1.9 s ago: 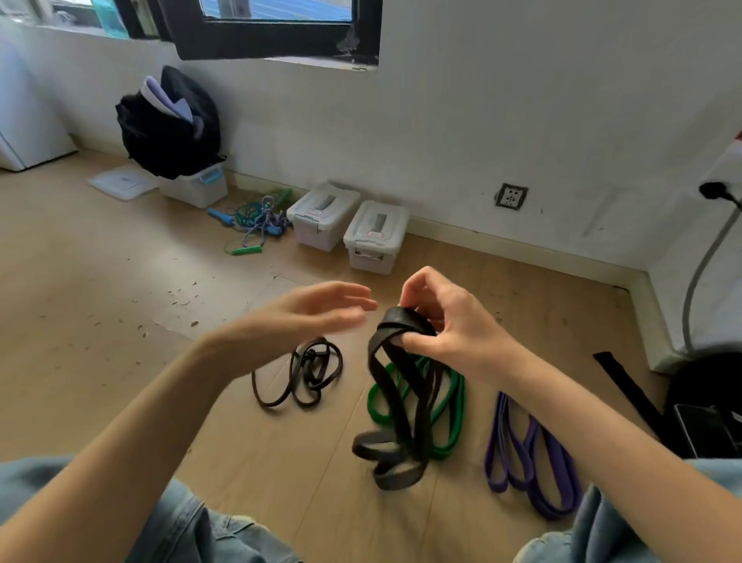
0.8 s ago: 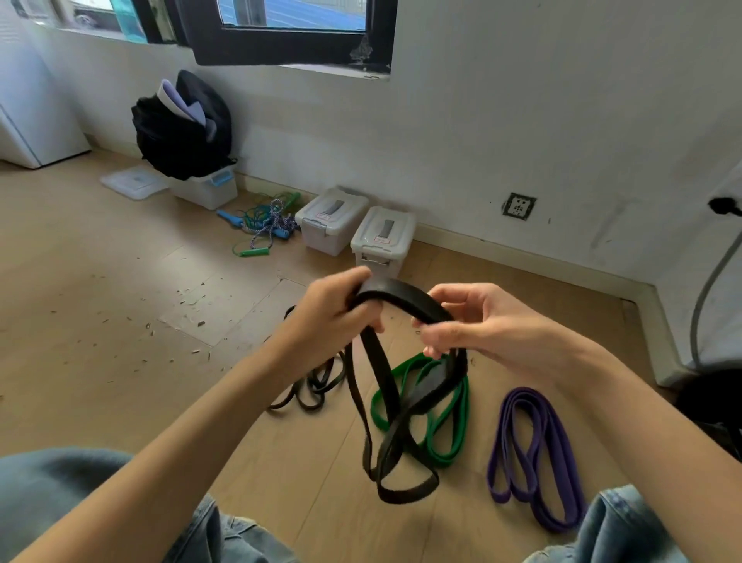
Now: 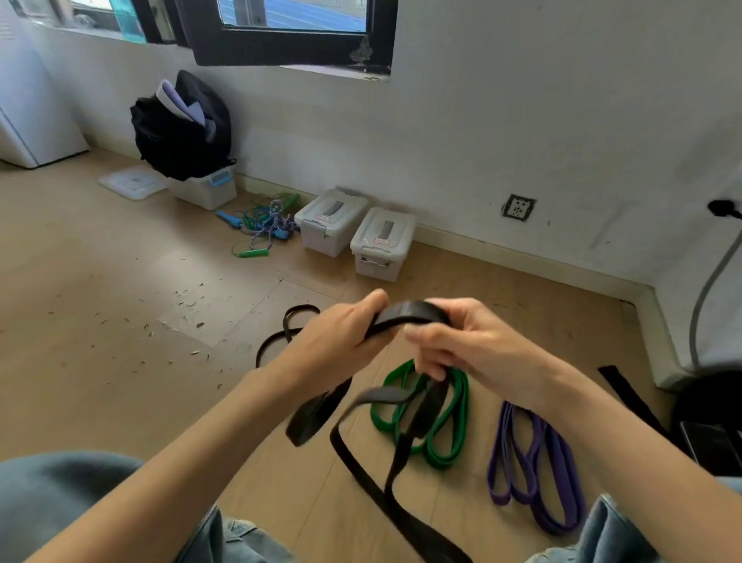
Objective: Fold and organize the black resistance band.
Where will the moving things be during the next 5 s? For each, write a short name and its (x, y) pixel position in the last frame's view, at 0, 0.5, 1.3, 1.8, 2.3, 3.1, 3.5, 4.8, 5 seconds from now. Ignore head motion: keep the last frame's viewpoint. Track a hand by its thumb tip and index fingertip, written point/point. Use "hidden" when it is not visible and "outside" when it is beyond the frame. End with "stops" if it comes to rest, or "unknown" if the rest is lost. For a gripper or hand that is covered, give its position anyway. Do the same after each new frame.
wide black resistance band: (423, 400) (443, 408) (512, 379) (506, 380) (424, 422) (424, 347) (391, 355) (423, 431) (431, 406)
left hand: (396, 327)/(390, 330) (387, 337)/(384, 344) (327, 333)/(327, 325) (330, 285)/(353, 322) (409, 363)/(421, 345) (359, 334)/(370, 339) (364, 326)/(368, 340) (415, 342)/(405, 340) (406, 330)/(411, 327)
right hand: (402, 333)/(396, 335) (416, 346)/(406, 351) (489, 284)/(513, 305) (487, 284)/(506, 310) (423, 347)/(423, 352) (449, 362)/(426, 355) (430, 388)/(407, 353) (415, 354)/(417, 358) (411, 376)/(437, 382)

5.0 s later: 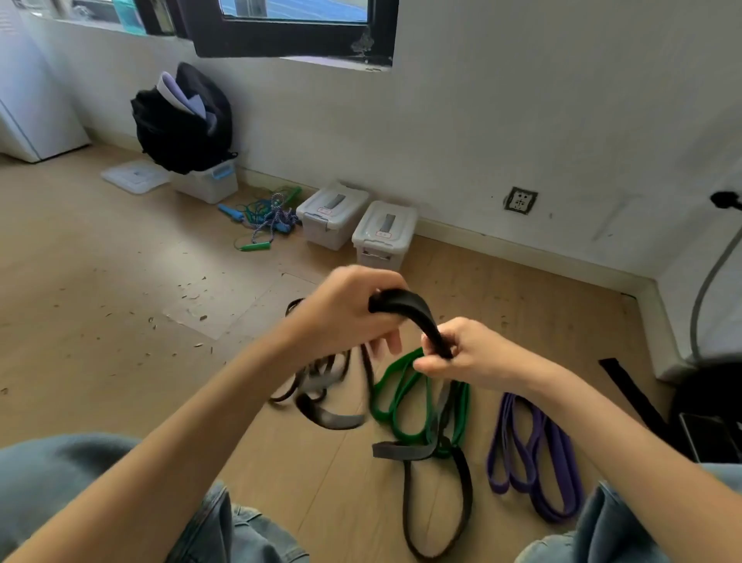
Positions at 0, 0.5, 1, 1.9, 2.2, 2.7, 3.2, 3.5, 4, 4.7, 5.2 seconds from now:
wide black resistance band: (431, 395) (402, 297) (396, 366) (369, 338) (353, 371) (354, 326) (364, 339) (359, 332) (358, 343) (335, 369) (346, 369)
left hand: (407, 320)/(411, 317) (319, 377)/(322, 363) (394, 303)/(406, 280) (384, 289)/(391, 270) (390, 298)/(394, 274) (353, 276)/(359, 267) (370, 261)/(379, 260) (371, 263)/(381, 250) (379, 291)/(385, 262) (389, 321)/(397, 319) (376, 347)/(366, 347)
right hand: (412, 366)/(438, 372) (409, 300)/(429, 304) (395, 302)/(405, 294) (392, 339)/(401, 329) (360, 321)/(356, 296) (384, 255)/(382, 240) (384, 267)/(379, 238) (386, 273)/(380, 246) (374, 268)/(368, 244) (372, 262)/(356, 240) (429, 304)/(424, 257)

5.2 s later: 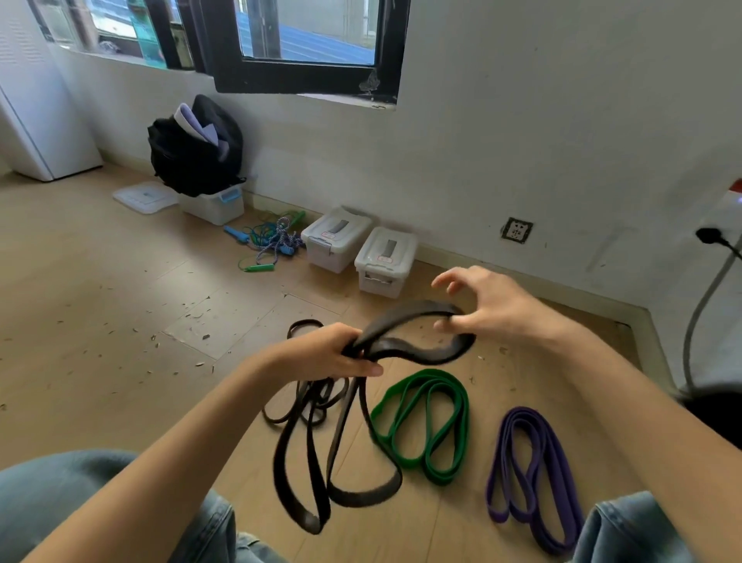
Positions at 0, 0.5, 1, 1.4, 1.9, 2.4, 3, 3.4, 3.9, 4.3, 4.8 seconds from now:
wide black resistance band: (354, 389) (351, 382) (366, 343) (350, 384) (383, 332) (359, 367) (406, 317) (405, 298) (397, 317) (388, 374) (389, 365)
left hand: (382, 368)/(373, 368) (374, 375)/(363, 370) (374, 350)/(374, 347) (393, 364)/(388, 362) (377, 349)/(386, 344) (385, 347)/(393, 345) (387, 344)/(394, 330) (389, 340)/(398, 333) (371, 283)/(381, 294) (377, 262)/(375, 280) (380, 267)/(383, 295)
right hand: (434, 328)/(429, 283) (419, 314)/(424, 310) (431, 360)/(442, 341) (382, 386)/(381, 358) (411, 292)/(415, 289) (390, 342)/(389, 329) (383, 309)/(392, 306) (414, 271)/(422, 279) (406, 336)/(400, 323) (360, 336)/(371, 311) (380, 280)/(375, 265)

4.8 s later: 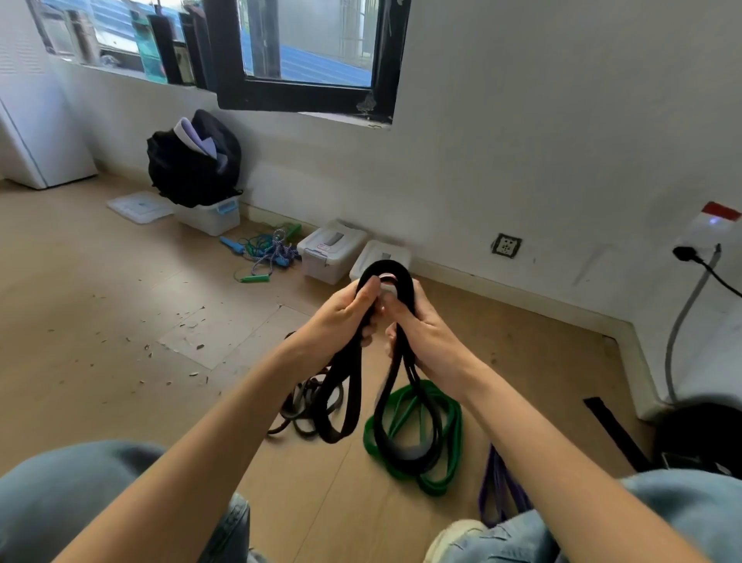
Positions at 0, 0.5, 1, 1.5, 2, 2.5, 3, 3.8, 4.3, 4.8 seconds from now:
wide black resistance band: (388, 371) (326, 422) (334, 413) (335, 392) (340, 393) (329, 392) (328, 391) (327, 382) (326, 386) (330, 389)
thin knotted black resistance band: (301, 406) (301, 406) (301, 406) (305, 333) (283, 366) stops
left hand: (381, 279)/(383, 305) (345, 406)/(350, 382) (328, 392)/(330, 389) (318, 376)/(317, 368) (329, 380)/(325, 379) (303, 391)/(311, 390) (289, 395)/(289, 408) (304, 395)/(301, 389) (301, 422)/(296, 384) (313, 410)/(300, 386)
right hand: (381, 292)/(376, 277) (332, 369)/(336, 363) (342, 380)/(345, 378) (336, 362)/(349, 364) (354, 360)/(360, 358) (327, 387)/(335, 391) (326, 378)/(329, 380) (317, 396)/(320, 391) (325, 381)/(328, 382) (353, 358)/(355, 348)

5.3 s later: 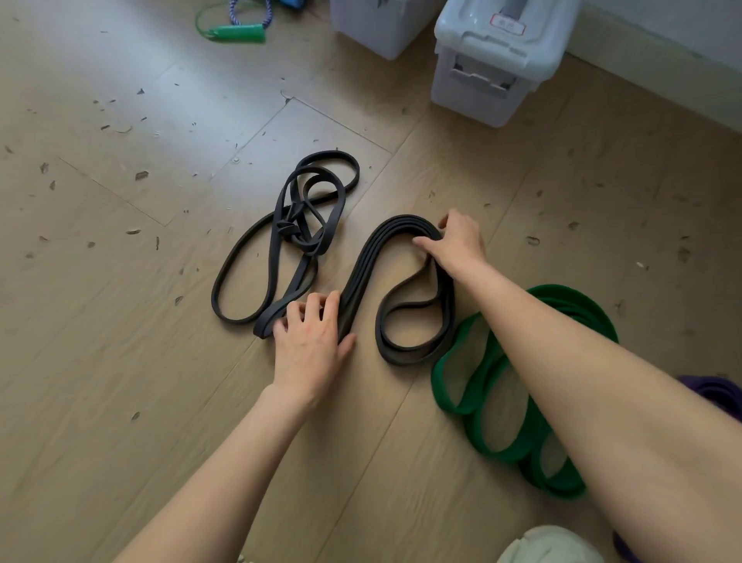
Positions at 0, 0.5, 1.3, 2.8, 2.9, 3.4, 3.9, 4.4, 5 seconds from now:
wide black resistance band: (388, 290) (384, 291) (357, 308) (367, 367) stops
thin knotted black resistance band: (292, 230) (292, 230) (292, 230) outside hidden hidden hidden hidden hidden
left hand: (354, 326)/(331, 283) (355, 345)/(326, 285) (340, 310)/(322, 291) unknown
right hand: (417, 237)/(442, 227) (379, 349)/(382, 344) (380, 268)/(394, 252) unknown

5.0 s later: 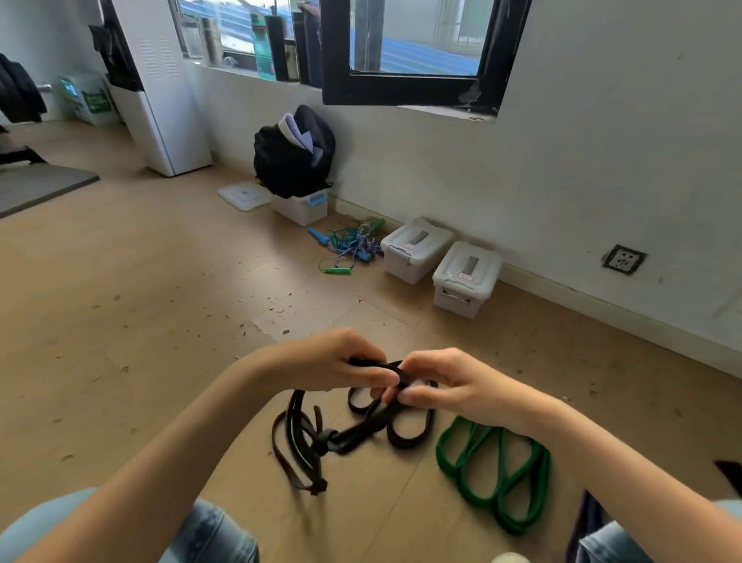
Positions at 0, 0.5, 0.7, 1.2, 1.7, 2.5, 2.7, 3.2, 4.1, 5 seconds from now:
thin knotted black resistance band: (336, 424) (411, 303) (437, 360) (431, 306) (446, 394) (452, 397) (453, 373) (452, 339) (444, 365) (484, 329)
left hand: (400, 374)/(383, 393) (385, 303)/(382, 323) (434, 357)/(431, 368) (408, 330)/(408, 348) (428, 387)/(429, 386) (425, 362)/(427, 368) (422, 317)/(421, 335) (422, 339)/(420, 354) (420, 380)/(411, 387) (406, 368)/(397, 386)
right hand: (394, 394)/(387, 377) (480, 331)/(468, 324) (446, 389)/(431, 376) (498, 322)/(486, 327) (487, 320)/(482, 331) (485, 321)/(480, 334) (486, 364)/(472, 363) (498, 346)/(492, 352) (486, 361)/(485, 371) (523, 293)/(514, 317)

